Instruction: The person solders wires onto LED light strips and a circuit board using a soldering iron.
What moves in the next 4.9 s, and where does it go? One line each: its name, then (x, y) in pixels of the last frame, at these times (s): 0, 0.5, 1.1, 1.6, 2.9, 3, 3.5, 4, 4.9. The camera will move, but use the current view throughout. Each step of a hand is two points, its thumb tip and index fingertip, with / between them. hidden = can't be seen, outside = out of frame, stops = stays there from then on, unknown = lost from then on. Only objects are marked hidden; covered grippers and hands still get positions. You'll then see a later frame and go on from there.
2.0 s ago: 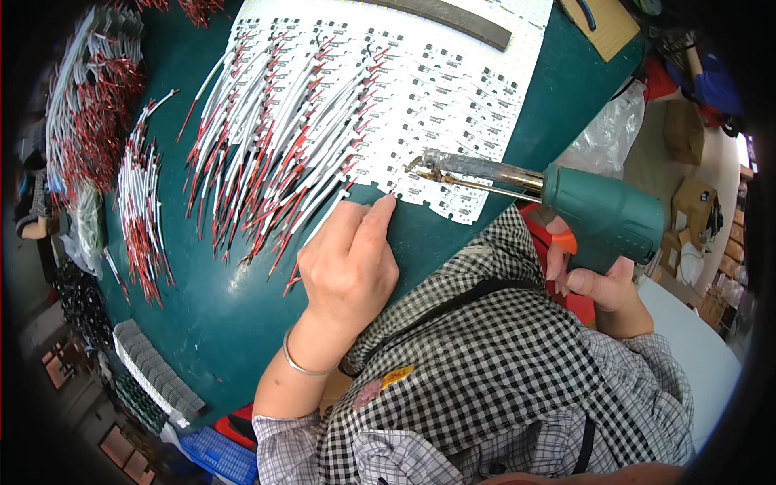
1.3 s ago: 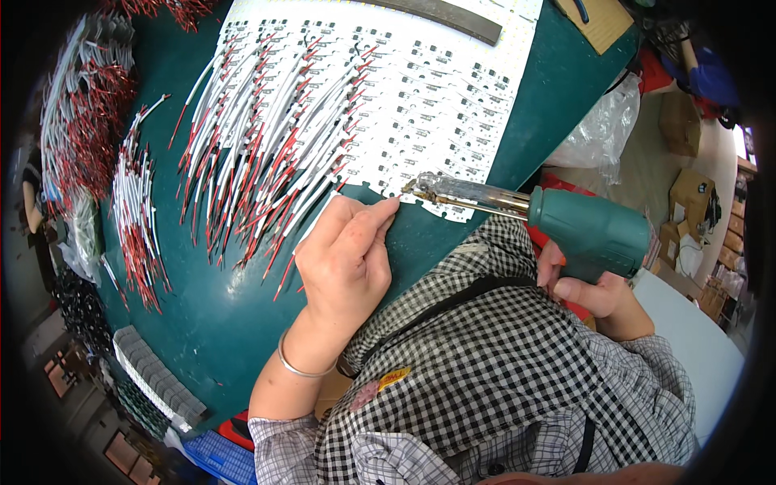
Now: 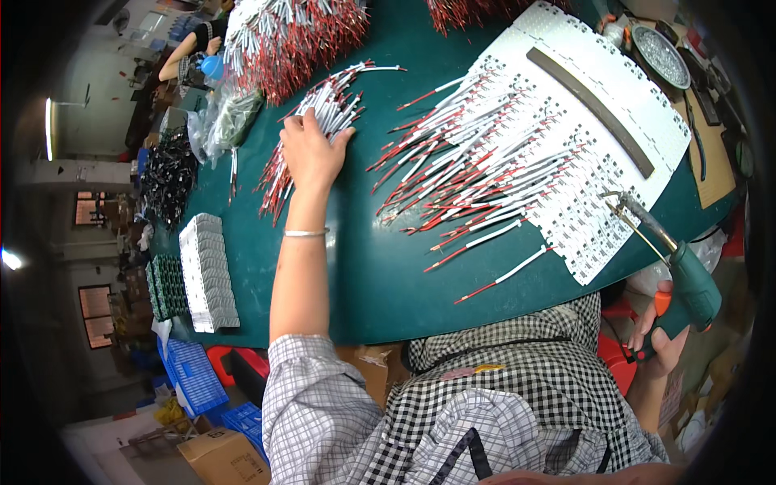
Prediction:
green soldering gun: (687, 276) (684, 269) (683, 263) (682, 265) (669, 297) (668, 295) (657, 297) (645, 291) (671, 287)
handful of white and red wires: (306, 139) (300, 142) (282, 197) (299, 209) (520, 249) stops
left hand: (342, 127)/(315, 112) (328, 118)/(315, 118) (292, 175)/(279, 171) (299, 182)/(291, 174) (514, 246)/(543, 230) (510, 250)/(542, 234) (524, 247)/(545, 231) stops
right hand: (659, 333)/(663, 278) (657, 328)/(663, 276) (654, 324)/(662, 271) (654, 325)/(661, 273) (642, 353)/(648, 301) (642, 352)/(645, 299) (631, 353)/(634, 303) (624, 342)/(633, 293) (645, 343)/(649, 298)

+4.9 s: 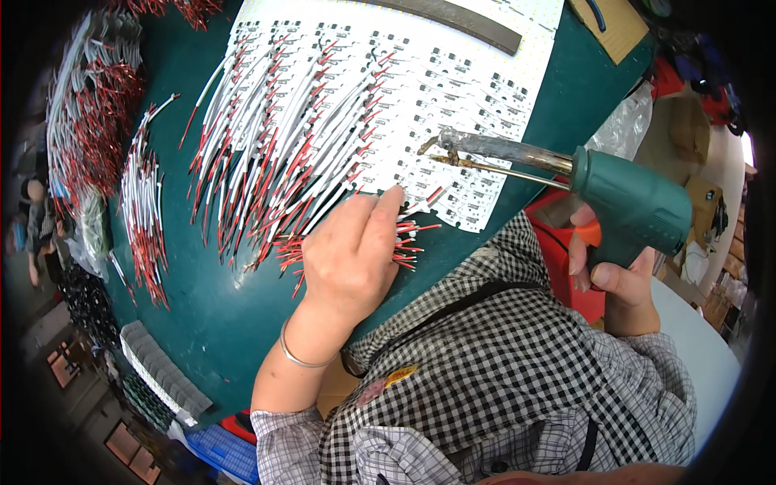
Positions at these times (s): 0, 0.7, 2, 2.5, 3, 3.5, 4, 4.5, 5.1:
green soldering gun: (611, 187) (578, 221) (631, 167) (619, 172) (602, 185) (568, 188) (613, 157) (606, 197) (579, 213)
handful of white and red wires: (361, 240) (367, 243) (373, 233) (366, 227) (371, 226) (373, 226) (372, 227) (377, 220) (378, 228)
left hand: (380, 222)/(395, 191) (390, 226)/(404, 198) (365, 226)/(381, 196) (364, 224)/(389, 187) (371, 223)/(395, 181) (372, 219)/(397, 181) (372, 221)/(397, 183) (380, 214)/(407, 182) (388, 216)/(408, 187)
right hand: (598, 277)/(582, 207) (573, 293)/(560, 237) (619, 262)/(597, 184) (610, 271)/(594, 184) (595, 279)/(577, 203) (571, 271)/(560, 215) (605, 254)/(590, 176) (597, 282)/(583, 208) (570, 286)/(567, 229)

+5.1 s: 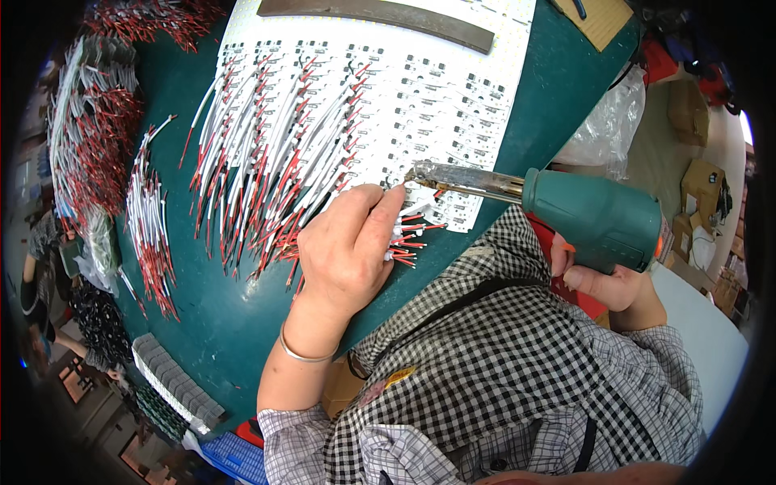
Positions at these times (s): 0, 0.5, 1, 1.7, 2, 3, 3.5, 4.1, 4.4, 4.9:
green soldering gun: (570, 206) (619, 149) (615, 150) (607, 149) (600, 156) (600, 152) (592, 193) (588, 200) (620, 158) (618, 151)
handful of white and red wires: (370, 233) (368, 239) (356, 221) (358, 221) (357, 224) (360, 225) (368, 229) (372, 231) (369, 232) (368, 205)
left hand: (380, 221)/(396, 192) (380, 226)/(393, 193) (355, 209)/(374, 172) (355, 216)/(379, 172) (360, 212)/(385, 172) (362, 214)/(387, 174) (365, 216)/(399, 172) (381, 210)/(400, 175) (380, 209)/(400, 172) (363, 203)/(386, 166)
right hand: (565, 281)/(559, 224) (615, 249)/(588, 178) (612, 255)/(588, 181) (603, 253)/(587, 167) (596, 261)/(581, 172) (600, 247)/(576, 174) (584, 275)/(571, 204) (571, 292)/(565, 223) (612, 252)/(594, 174) (615, 252)/(597, 168)

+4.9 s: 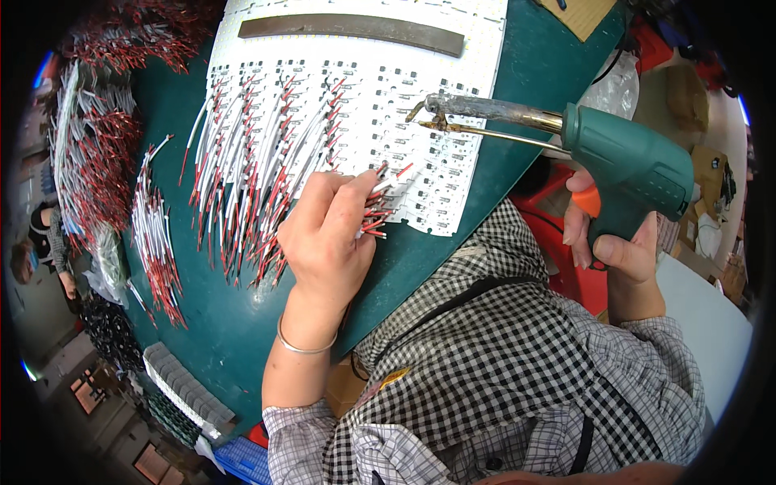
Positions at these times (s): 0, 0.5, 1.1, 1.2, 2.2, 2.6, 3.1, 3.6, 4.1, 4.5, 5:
green soldering gun: (604, 144) (580, 149) (570, 150) (567, 150) (552, 163) (579, 149) (589, 172) (570, 187) (600, 163) (703, 146) (611, 157)
handful of white and red wires: (355, 212) (355, 213) (353, 216) (354, 216) (354, 216) (357, 216) (357, 216) (362, 217) (365, 219) (311, 230) (345, 210)
left hand: (352, 210)/(369, 175) (349, 211)/(369, 168) (353, 198)/(370, 171) (353, 200)/(371, 170) (354, 203)/(373, 163) (355, 205)/(374, 166) (357, 203)/(376, 164) (369, 199)/(384, 167) (371, 200)/(386, 169) (317, 195)/(313, 172) (333, 198)/(365, 154)
right hand: (603, 249)/(583, 163) (588, 246)/(562, 169) (579, 246)/(551, 174) (572, 254)/(552, 177) (553, 252)/(539, 191) (582, 245)/(561, 172) (582, 256)/(565, 188) (566, 263)/(549, 218) (588, 256)/(574, 181) (651, 256)/(655, 149) (595, 258)/(583, 184)

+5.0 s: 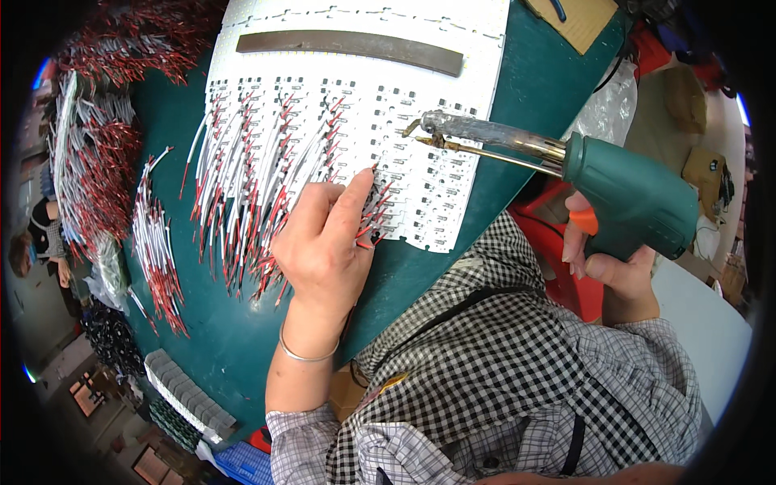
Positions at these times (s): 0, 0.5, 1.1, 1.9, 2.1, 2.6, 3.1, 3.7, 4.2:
green soldering gun: (607, 176) (583, 178) (553, 179) (588, 186) (580, 190) (606, 171) (611, 152) (592, 152) (582, 159)
handful of white and red wires: (346, 227) (349, 228) (351, 231) (356, 219) (358, 219) (365, 222) (292, 239) (355, 205) (370, 196)
left hand: (334, 214)/(365, 172) (353, 212)/(373, 170) (352, 216)/(377, 171) (361, 203)/(383, 171) (356, 210)/(387, 171) (360, 209)/(388, 172) (296, 206)/(300, 175) (362, 185)/(356, 168) (346, 201)/(371, 158)
right hand: (589, 274)/(579, 202) (571, 272)/(553, 193) (544, 258)/(539, 213) (578, 268)/(568, 193) (571, 268)/(560, 206) (589, 263)/(582, 196) (606, 256)/(584, 168) (591, 248)/(562, 171) (583, 252)/(557, 174)

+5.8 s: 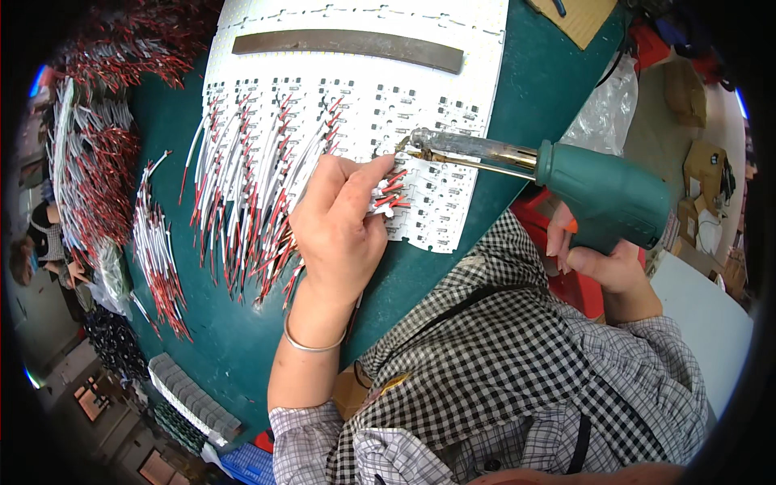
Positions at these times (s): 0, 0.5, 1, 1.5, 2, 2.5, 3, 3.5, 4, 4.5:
green soldering gun: (582, 181) (591, 178) (616, 145) (603, 139) (593, 142) (569, 152) (573, 150) (606, 154) (573, 180) (569, 186)
handful of white and red wires: (375, 201) (386, 202) (346, 223) (370, 190) (374, 193) (381, 192) (382, 191) (372, 180) (382, 185) (382, 185)
left hand: (355, 205)/(387, 157) (364, 204)/(386, 159) (323, 198)/(334, 152) (337, 194)/(365, 136) (346, 195)/(370, 144) (352, 198)/(374, 143) (356, 197)/(374, 144) (350, 191)/(379, 140) (354, 189)/(386, 143) (354, 188)/(386, 144)
right hand: (574, 259)/(562, 217) (567, 273)/(559, 210) (600, 251)/(587, 165) (606, 234)/(580, 160) (584, 249)/(571, 170) (566, 244)/(551, 177) (559, 245)/(549, 181) (593, 248)/(579, 182) (561, 257)/(546, 207) (555, 258)/(547, 220)

